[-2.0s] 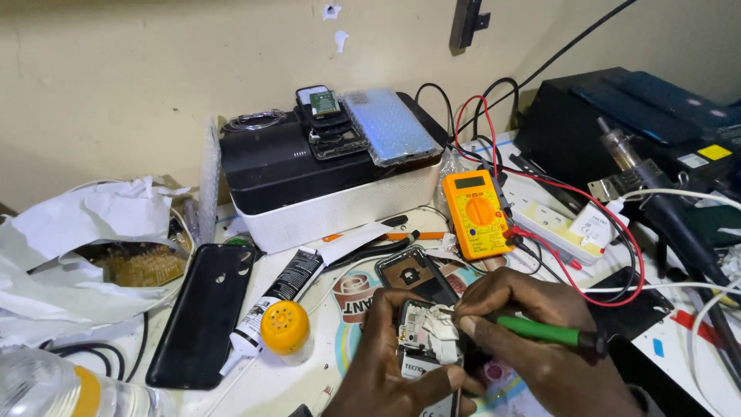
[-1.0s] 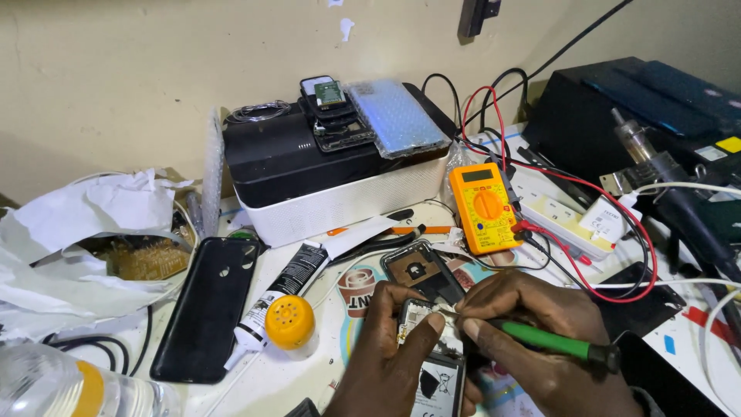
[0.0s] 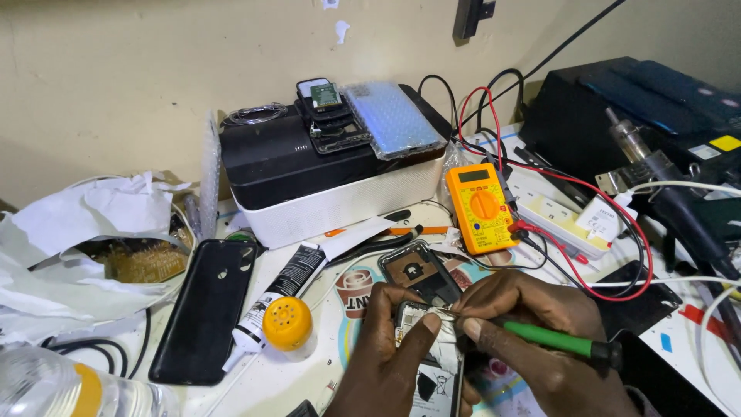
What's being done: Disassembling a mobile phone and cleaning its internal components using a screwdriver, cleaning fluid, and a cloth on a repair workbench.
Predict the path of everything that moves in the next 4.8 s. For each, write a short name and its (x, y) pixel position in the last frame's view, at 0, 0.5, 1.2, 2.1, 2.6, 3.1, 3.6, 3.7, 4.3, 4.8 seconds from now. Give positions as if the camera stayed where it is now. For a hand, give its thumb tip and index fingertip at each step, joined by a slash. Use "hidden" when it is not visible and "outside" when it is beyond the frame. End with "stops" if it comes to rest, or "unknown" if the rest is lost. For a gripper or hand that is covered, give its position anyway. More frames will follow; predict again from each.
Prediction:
green-handled screwdriver: (537, 335) (549, 309) (542, 333) (550, 309) (535, 368) (530, 346) (552, 305) (520, 338) (549, 307) (565, 308)
crumpled white cleaning cloth: (445, 331) (458, 354) (448, 346) (462, 346) (445, 327) (447, 336) (458, 341) (454, 344) (476, 308) (493, 294)
left hand: (434, 314)/(424, 307) (441, 332)/(435, 318) (432, 321)/(426, 313) (450, 331)/(442, 312) (430, 321)/(420, 307) (432, 323)/(424, 313) (437, 314)/(446, 305) (426, 298)/(452, 311) (395, 281)/(465, 294) (386, 276)/(474, 298)
right hand: (467, 325)/(472, 331) (488, 325)/(489, 321) (470, 332)/(488, 336) (489, 325)/(498, 322) (459, 338)/(468, 345) (459, 335)/(476, 346) (490, 293)/(468, 288) (444, 350)/(443, 311) (482, 290)/(486, 277) (489, 290)/(495, 266)

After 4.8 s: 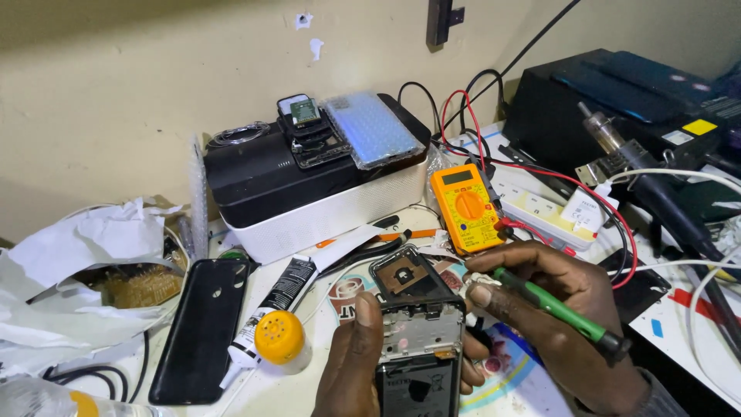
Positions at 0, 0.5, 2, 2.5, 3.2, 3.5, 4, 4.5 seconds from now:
opened Tecno phone with battery: (419, 371) (408, 364) (393, 355) (395, 355) (395, 356) (407, 363) (421, 370) (410, 366)
green-handled screwdriver: (546, 303) (544, 307) hidden hidden (526, 280) (526, 280) (526, 280) hidden
crumpled white cleaning cloth: (478, 294) (466, 313) (462, 324) (471, 317) (468, 322) (489, 311) (462, 334) (441, 329)
left hand: (368, 285)/(458, 300) (412, 296)/(446, 305) (427, 309)/(419, 274) (425, 311)/(409, 283) (429, 319)/(410, 279) (441, 330)/(432, 299) (438, 370)/(426, 320) (403, 297)/(412, 285)
right hand: (474, 291)/(479, 267) (470, 297)/(475, 279) (437, 333)/(431, 314) (445, 320)/(436, 310) (447, 325)/(440, 322) (460, 308)/(452, 299) (429, 320)/(435, 317) (465, 309)/(443, 288)

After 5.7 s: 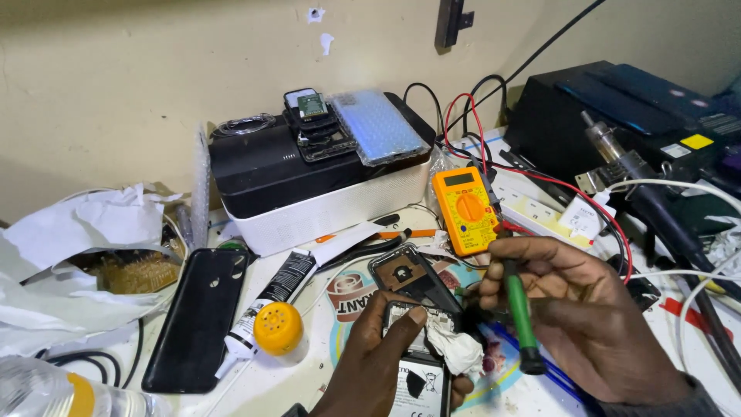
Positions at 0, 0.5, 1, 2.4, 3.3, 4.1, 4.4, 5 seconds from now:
green-handled screwdriver: (518, 307) (517, 308) (505, 313) (502, 307) (499, 313) (491, 342) (498, 332) (491, 343)
crumpled white cleaning cloth: (455, 345) (453, 347) (452, 340) (450, 343) (453, 339) (436, 334) (438, 332) (445, 336)
left hand: (420, 303)/(424, 276) (416, 307)/(383, 287) (438, 318)/(436, 295) (429, 318)/(424, 301) (427, 313)/(424, 304) (427, 315)/(427, 294) (429, 317)/(423, 308) (423, 317)/(420, 306)
right hand: (520, 312)/(495, 250) (470, 316)/(460, 305) (456, 318)/(451, 307) (456, 314)/(449, 311) (453, 312)/(446, 309) (439, 323)/(438, 319) (443, 324)/(444, 318) (438, 324)/(435, 314)

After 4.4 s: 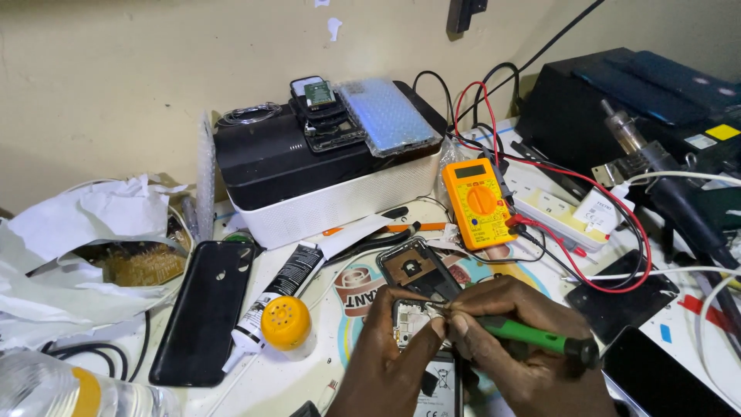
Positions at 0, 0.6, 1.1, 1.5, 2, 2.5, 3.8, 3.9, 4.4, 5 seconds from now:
green-handled screwdriver: (515, 331) (508, 343) (517, 312) (511, 329) (512, 329) (518, 320) (513, 318) stops
crumpled white cleaning cloth: (448, 329) (456, 332) (462, 335) (457, 336) (451, 336) (461, 338) (459, 337) (457, 339) (462, 338) (453, 335)
right hand: (456, 322)/(456, 315) (450, 322)/(447, 311) (469, 312)/(463, 309) (454, 319)/(455, 312) (457, 319)/(456, 319) (467, 313)/(458, 308) (462, 312)/(457, 308) stops

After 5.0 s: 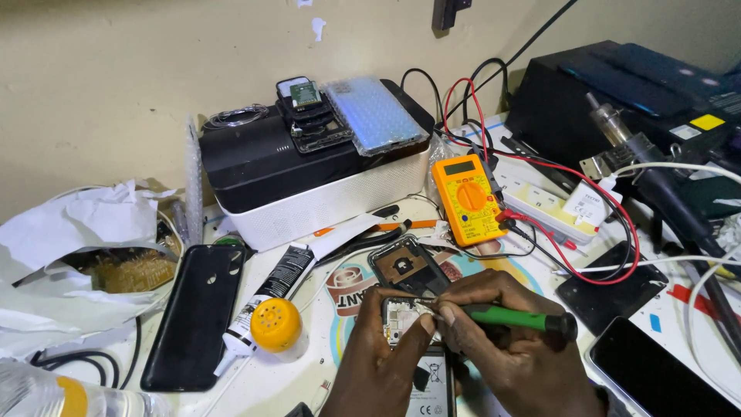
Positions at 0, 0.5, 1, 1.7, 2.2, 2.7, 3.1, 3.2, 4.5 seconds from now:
green-handled screwdriver: (498, 316) (499, 319) (508, 303) (504, 322) (510, 300) (510, 311) (504, 318) stops
left hand: (430, 308)/(425, 296) (429, 309)/(425, 295) (432, 311)/(422, 301) (431, 314)/(422, 298) (430, 310)/(420, 301) (429, 311)/(422, 300) (429, 314)/(422, 298) (429, 315)/(421, 299) (420, 303)/(422, 276)
right hand: (446, 311)/(447, 309) (447, 310)/(446, 312) (461, 306)/(459, 304) (451, 311)/(450, 309) (463, 302)/(458, 298) (459, 304)/(458, 300) (454, 308)/(451, 306) (452, 309)/(450, 311) (450, 316)/(435, 288)

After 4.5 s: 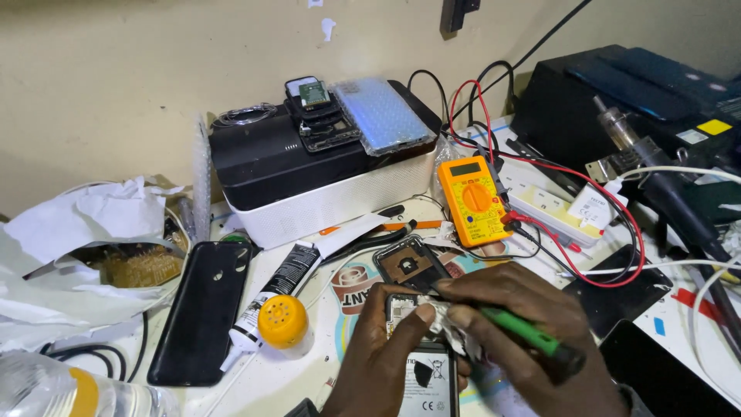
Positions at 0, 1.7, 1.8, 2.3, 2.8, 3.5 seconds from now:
opened Tecno phone with battery: (424, 363) hidden (424, 357) (400, 302) (378, 320) (361, 384)
green-handled screwdriver: (509, 323) (548, 297) (563, 298) (519, 307) (484, 262) (470, 269)
right hand: (456, 316)/(441, 288) (503, 273)/(487, 261) (503, 277)/(484, 270) (464, 317)/(469, 295) (500, 278)/(519, 299) (502, 294)/(498, 291)

